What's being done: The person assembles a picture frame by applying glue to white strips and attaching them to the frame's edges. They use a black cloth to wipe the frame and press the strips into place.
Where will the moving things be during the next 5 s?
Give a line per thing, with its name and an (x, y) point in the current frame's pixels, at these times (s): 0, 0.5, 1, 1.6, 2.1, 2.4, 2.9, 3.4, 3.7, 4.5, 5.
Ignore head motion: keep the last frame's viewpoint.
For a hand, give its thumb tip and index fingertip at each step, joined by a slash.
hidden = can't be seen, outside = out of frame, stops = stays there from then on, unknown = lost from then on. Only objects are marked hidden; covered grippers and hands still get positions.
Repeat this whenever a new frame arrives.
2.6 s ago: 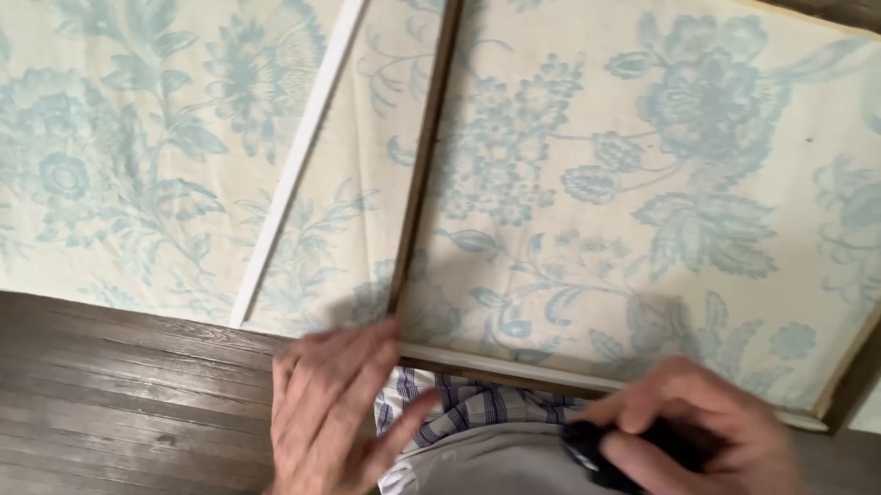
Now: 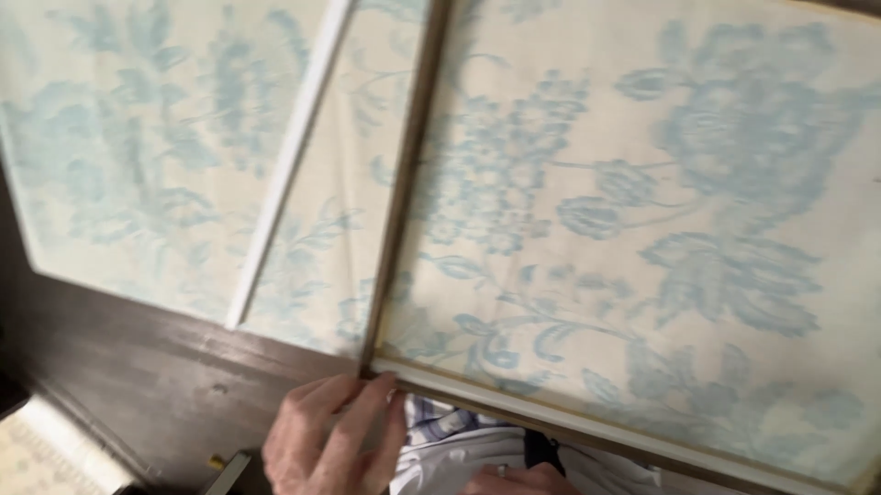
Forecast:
dark wooden picture frame with white inner strip: (661, 206) (661, 206) (661, 206) (661, 206) (682, 276) (677, 290) (674, 260) (643, 233) (627, 237) (751, 420) outside
black cloth: (542, 454) outside outside outside stops
left hand: (404, 384)/(388, 376) (381, 378)/(387, 355) (355, 376)/(366, 336) outside/(578, 461) outside/(560, 438) outside outside (791, 90)/(867, 81) (762, 113)/(846, 68) outside/(328, 467) unknown
right hand: (499, 484)/outside outside outside outside (830, 247)/outside unknown

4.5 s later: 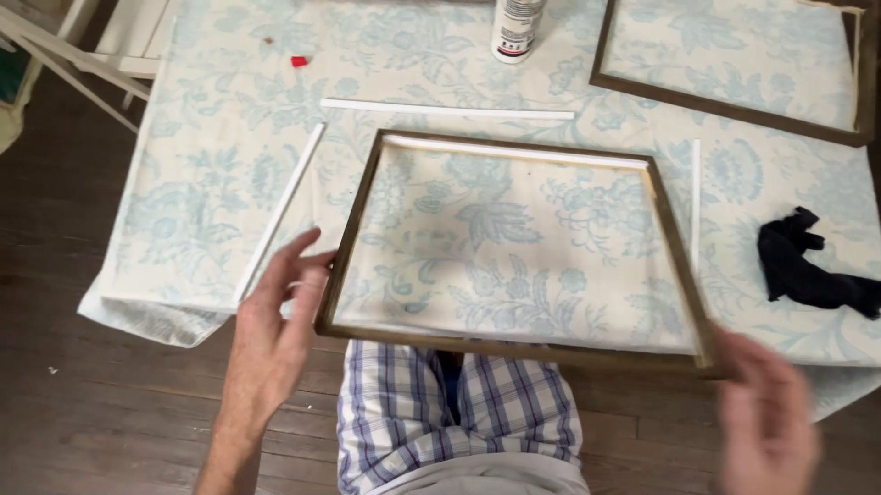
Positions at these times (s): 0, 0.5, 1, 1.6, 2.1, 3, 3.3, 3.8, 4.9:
dark wooden picture frame with white inner strip: (512, 247) (533, 228) (516, 260) (529, 256) (530, 245) (532, 246) (532, 246) (536, 247) (526, 254)
left hand: (316, 277)/(318, 231) (245, 259)/(300, 199) (363, 311)/(346, 272) (395, 162)/(382, 131) (391, 154)/(389, 137) (391, 152)/(390, 137) (390, 151)/(388, 137) (390, 151)/(383, 140) (394, 151)/(385, 131)
right hand: (736, 377)/(743, 342) (858, 349)/(819, 297) (664, 387)/(681, 340) (451, 223)/(441, 187) (403, 175)/(378, 139) (417, 177)/(409, 144) (416, 155)/(417, 141) (382, 135)/(372, 130) (515, 198)/(502, 187)

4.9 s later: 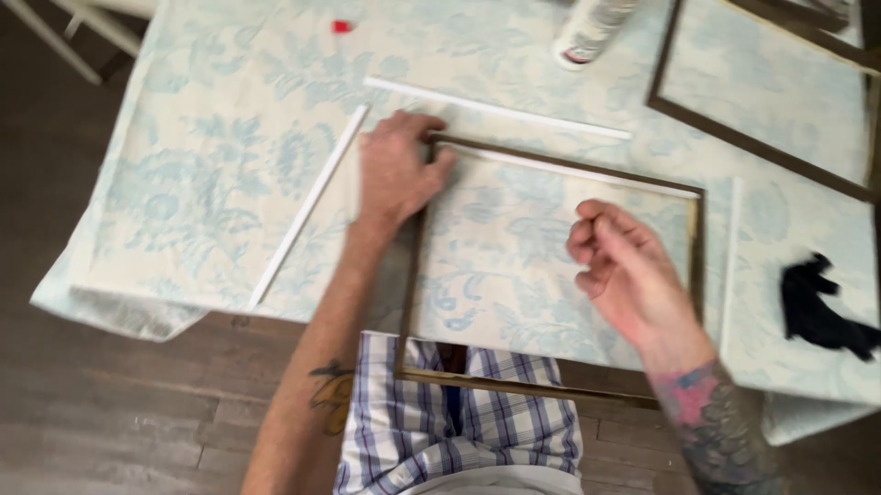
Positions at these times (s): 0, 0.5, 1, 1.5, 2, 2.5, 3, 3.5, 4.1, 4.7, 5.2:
black cloth: (819, 313) (819, 313) (819, 313) (819, 313) (797, 309) (866, 466) (696, 379) (580, 250) (495, 208) (488, 204) (508, 212)
left hand: (448, 149)/(439, 125) (616, 244)/(618, 232) (666, 356)/(679, 354) (737, 399)/(741, 390) (776, 440)/(780, 433) outside (723, 326)/(715, 324) (568, 291)/(565, 289) (435, 159)/(422, 113) stops
right hand: (598, 224)/(579, 208) (773, 376)/(745, 419) (810, 457)/(836, 487) outside (842, 283)/(842, 275) outside (719, 397)/(716, 366) (575, 242)/(571, 231) (439, 160)/(450, 137) (430, 147)/(421, 141) (453, 148)/(432, 147)

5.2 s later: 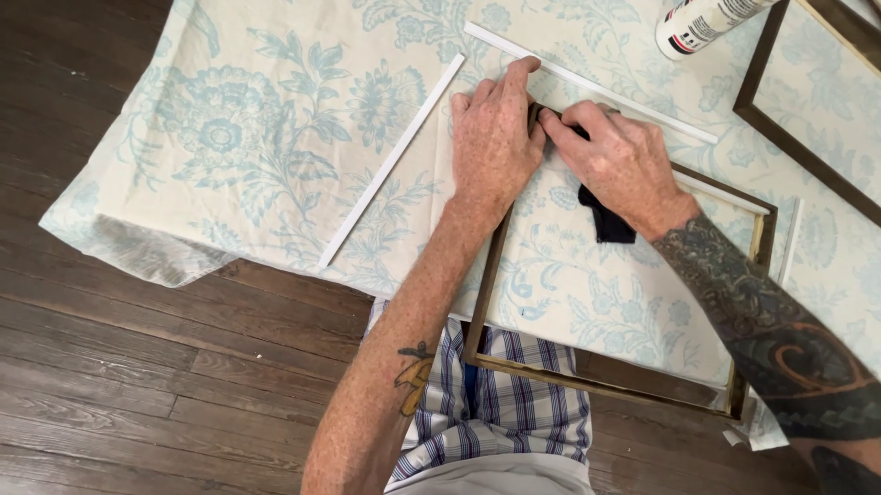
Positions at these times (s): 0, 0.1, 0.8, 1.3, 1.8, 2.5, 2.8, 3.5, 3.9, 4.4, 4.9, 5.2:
black cloth: (600, 199) (605, 199) (611, 201) (678, 233) (742, 461) outside outside outside outside outside outside outside
left hand: (534, 123)/(536, 70) (533, 123)/(535, 69) (525, 126)/(529, 68) (531, 126)/(537, 79) (669, 210)/(672, 148) outside/(581, 357) outside/(684, 408) outside/(634, 434) outside/(589, 458) (455, 333)/(478, 310) (510, 328)/(499, 290) (510, 302)/(502, 267)
right hand: (569, 121)/(549, 115) (566, 118)/(550, 115) (585, 128)/(563, 122) (654, 213)/(644, 194) (706, 342)/(686, 317) outside (653, 480)/(637, 450) outside outside outside (845, 345)/(877, 313) (780, 348)/(804, 302)

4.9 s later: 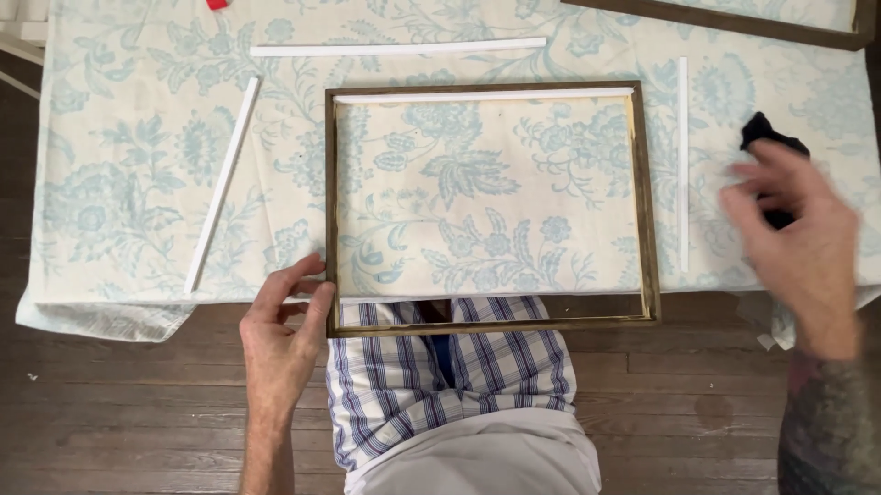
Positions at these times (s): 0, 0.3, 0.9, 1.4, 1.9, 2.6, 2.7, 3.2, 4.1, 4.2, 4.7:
dark wooden picture frame with white inner strip: (489, 206) (484, 197) (474, 183) (462, 186) stops
long white strip: (398, 48) (398, 48) (400, 53) (375, 41) (204, 56) (245, 225) (239, 224) (273, 226) (332, 236) (334, 236) (340, 234)
white glue bottle with red nozzle: outside outside outside outside outside outside outside (566, 177) (558, 335) (551, 335) (586, 325)
left hand: (329, 289)/(320, 259) (329, 266)/(317, 238) (373, 45)/(381, 32) (360, 33)/(359, 22) (155, 136)/(170, 107) (212, 283)/(231, 229) (216, 283)/(235, 232) (241, 293)/(256, 235) (268, 269)/(288, 210) (271, 268)/(292, 209) (281, 265)/(299, 209)
right hand: (725, 195)/(753, 146) (632, 224)/(656, 166) (613, 97)/(616, 63) outside/(415, 13) outside outside outside (587, 205)/(507, 33) (475, 475)/(471, 247) outside/(474, 247) (509, 454)/(462, 303)

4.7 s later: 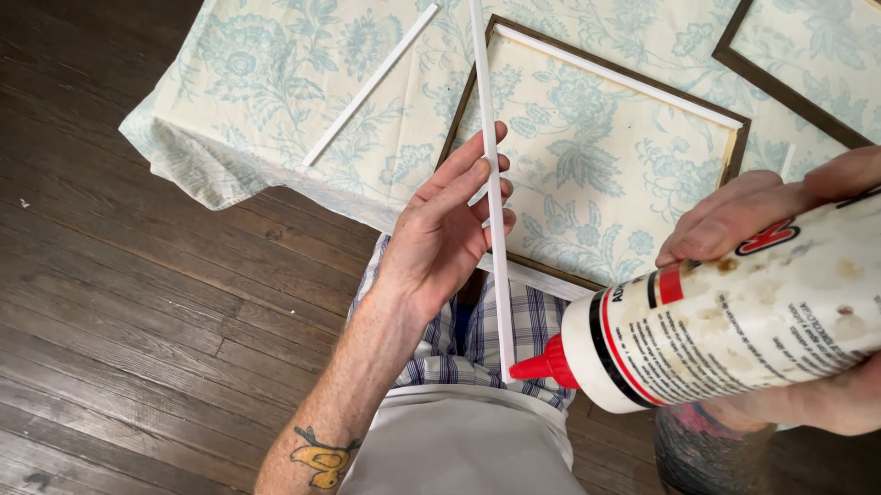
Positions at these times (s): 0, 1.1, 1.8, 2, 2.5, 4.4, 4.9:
long white strip: (491, 172) (494, 175) (484, 160) (488, 158) (501, 145) (489, 146) (488, 144)
white glue bottle with red nozzle: (736, 313) (738, 335) (783, 336) (786, 335) (789, 334) (763, 313) (762, 314)
left hand: (485, 168)/(502, 130) (486, 175)/(503, 136) (482, 197)/(498, 170) (485, 198)/(500, 171) (495, 209)/(502, 180) (486, 203)/(499, 180) (481, 208)/(501, 179)
right hand: (674, 384)/(714, 240) (668, 406)/(734, 244) (852, 234)/(811, 241) (862, 232)/(808, 239) (862, 235)/(816, 240) (801, 221)/(755, 236) unknown

